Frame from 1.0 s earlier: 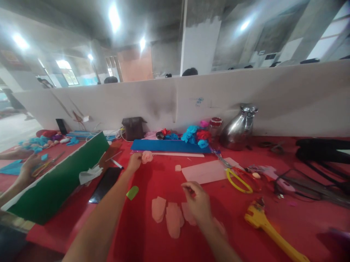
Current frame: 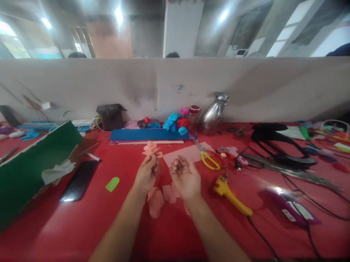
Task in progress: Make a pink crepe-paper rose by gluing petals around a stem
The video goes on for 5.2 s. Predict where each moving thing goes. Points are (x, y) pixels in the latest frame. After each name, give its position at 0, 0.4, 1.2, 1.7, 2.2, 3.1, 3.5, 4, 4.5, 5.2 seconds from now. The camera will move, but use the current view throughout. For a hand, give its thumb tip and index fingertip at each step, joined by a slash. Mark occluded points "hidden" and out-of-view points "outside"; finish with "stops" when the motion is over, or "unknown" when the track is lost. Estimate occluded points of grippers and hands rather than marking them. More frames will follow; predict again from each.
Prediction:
pink crepe-paper rose on a stem: (152, 151) (166, 155) (148, 147) (163, 151) (170, 151) (164, 152) (159, 156) (162, 154) stops
left hand: (157, 154)/(159, 154) (168, 162)/(165, 170) (153, 153)/(157, 153) (162, 161)/(165, 163) (164, 164)/(167, 154) (161, 161)/(163, 158) (163, 163)/(164, 155) (159, 158)/(158, 159) (158, 159)/(158, 158) (156, 158)/(156, 158)
right hand: (192, 157)/(178, 157) (192, 158)/(176, 156) (193, 164)/(193, 157) (163, 163)/(162, 160) (170, 156)/(169, 157) (166, 163)/(165, 162) stops

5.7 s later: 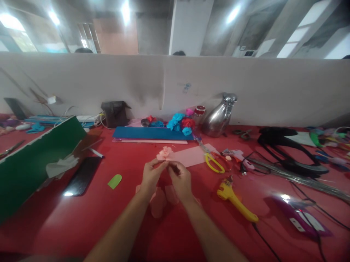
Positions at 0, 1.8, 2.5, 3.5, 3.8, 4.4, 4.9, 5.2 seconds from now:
pink crepe-paper rose on a stem: (165, 154) (162, 160) (164, 161) (162, 160) (164, 163) (168, 172) (169, 174) (166, 165)
left hand: (168, 162)/(169, 161) (164, 164)/(165, 163) (164, 165)/(165, 162) (164, 162)/(165, 158) (167, 165)/(166, 165) (168, 168)/(169, 167) (170, 170)/(170, 169) (167, 167)/(168, 164)
right hand: (169, 166)/(167, 163) (169, 165)/(167, 169) (167, 164)/(169, 171) (174, 164)/(171, 169) (178, 161)/(177, 169) (174, 162)/(172, 167) (174, 162)/(173, 169) (184, 157)/(181, 164)

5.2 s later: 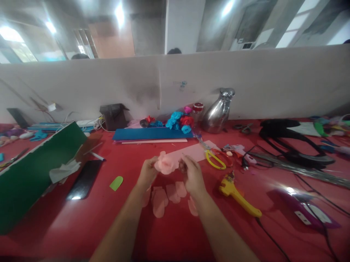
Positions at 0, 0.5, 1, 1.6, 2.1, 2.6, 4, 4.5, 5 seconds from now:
pink crepe-paper rose on a stem: (165, 164) (164, 162) (167, 166) (167, 166) (167, 164) (164, 160) (161, 156) stops
left hand: (167, 166)/(168, 163) (167, 165)/(168, 163) (165, 168)/(169, 168) (166, 167)/(169, 166) (167, 167)/(169, 165) (167, 165)/(168, 162) (162, 161)/(163, 157) (164, 162)/(165, 160) (163, 161)/(164, 156)
right hand: (183, 155)/(181, 163) (179, 157)/(176, 162) (175, 160)/(175, 160) (176, 160)/(175, 165) (179, 157)/(176, 161) (175, 159)/(174, 166) (174, 161)/(168, 165) (177, 158)/(170, 161) (180, 158)/(172, 159)

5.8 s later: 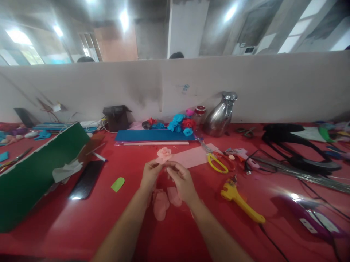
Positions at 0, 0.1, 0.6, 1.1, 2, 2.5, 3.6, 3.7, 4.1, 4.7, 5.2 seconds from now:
pink crepe-paper rose on a stem: (164, 155) (165, 155) (168, 161) (169, 162) (165, 163) (165, 164) (160, 154) (159, 154) (159, 154) (146, 148) (134, 145)
right hand: (168, 168)/(165, 164) (169, 168)/(166, 165) (172, 164)/(171, 171) (174, 164)/(173, 172) (173, 168)/(171, 167) (176, 163)/(174, 166) (172, 163)/(172, 167) (171, 163)/(170, 166) (168, 166)/(161, 172) (183, 159)/(180, 164) (186, 158)/(185, 167)

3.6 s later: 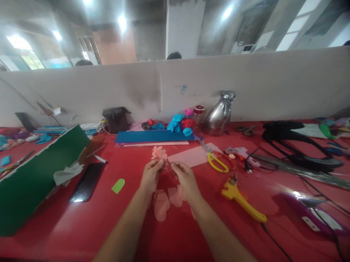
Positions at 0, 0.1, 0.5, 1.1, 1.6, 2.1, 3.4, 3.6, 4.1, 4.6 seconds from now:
pink crepe-paper rose on a stem: (159, 154) (159, 154) (158, 154) (145, 149) (134, 146) (161, 153) (157, 152) (160, 153) (164, 156) (169, 159)
left hand: (164, 160)/(164, 162) (164, 160)/(164, 163) (161, 161)/(161, 163) (148, 155)/(147, 156) (139, 153)/(139, 153) (161, 162)/(161, 162) (159, 160)/(158, 162) (161, 161)/(160, 162) (168, 165)/(167, 165) (171, 166)/(173, 162)
right hand: (172, 163)/(171, 167) (171, 164)/(170, 166) (167, 166)/(161, 172) (183, 159)/(180, 164) (186, 158)/(185, 167) (167, 168)/(165, 159) (176, 162)/(175, 162) (176, 163)/(174, 160) (171, 166)/(168, 164) (173, 167)/(172, 170)

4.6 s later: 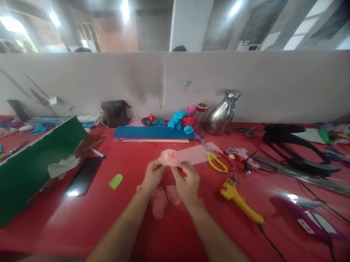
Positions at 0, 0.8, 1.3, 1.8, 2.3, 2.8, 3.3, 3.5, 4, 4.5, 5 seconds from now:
pink crepe-paper rose on a stem: (170, 157) (169, 163) (170, 163) (165, 159) (165, 160) (160, 153) (151, 148) (141, 148) (164, 158) (171, 164) (178, 157)
left hand: (172, 165)/(174, 160) (171, 166)/(170, 171) (170, 166)/(171, 172) (166, 163)/(169, 161) (166, 163)/(168, 165) (163, 159)/(164, 156) (158, 156)/(157, 155) (149, 152)/(148, 153) (164, 163)/(166, 160) (171, 166)/(170, 162) (169, 164)/(170, 162)
right hand: (174, 166)/(173, 168) (174, 168)/(172, 169) (174, 169)/(173, 169) (181, 168)/(178, 160) (185, 162)/(174, 160) (180, 160)/(177, 166) (167, 168)/(165, 169) (167, 168)/(165, 171) (170, 166)/(169, 166) (174, 166)/(172, 168) (175, 163)/(173, 163)

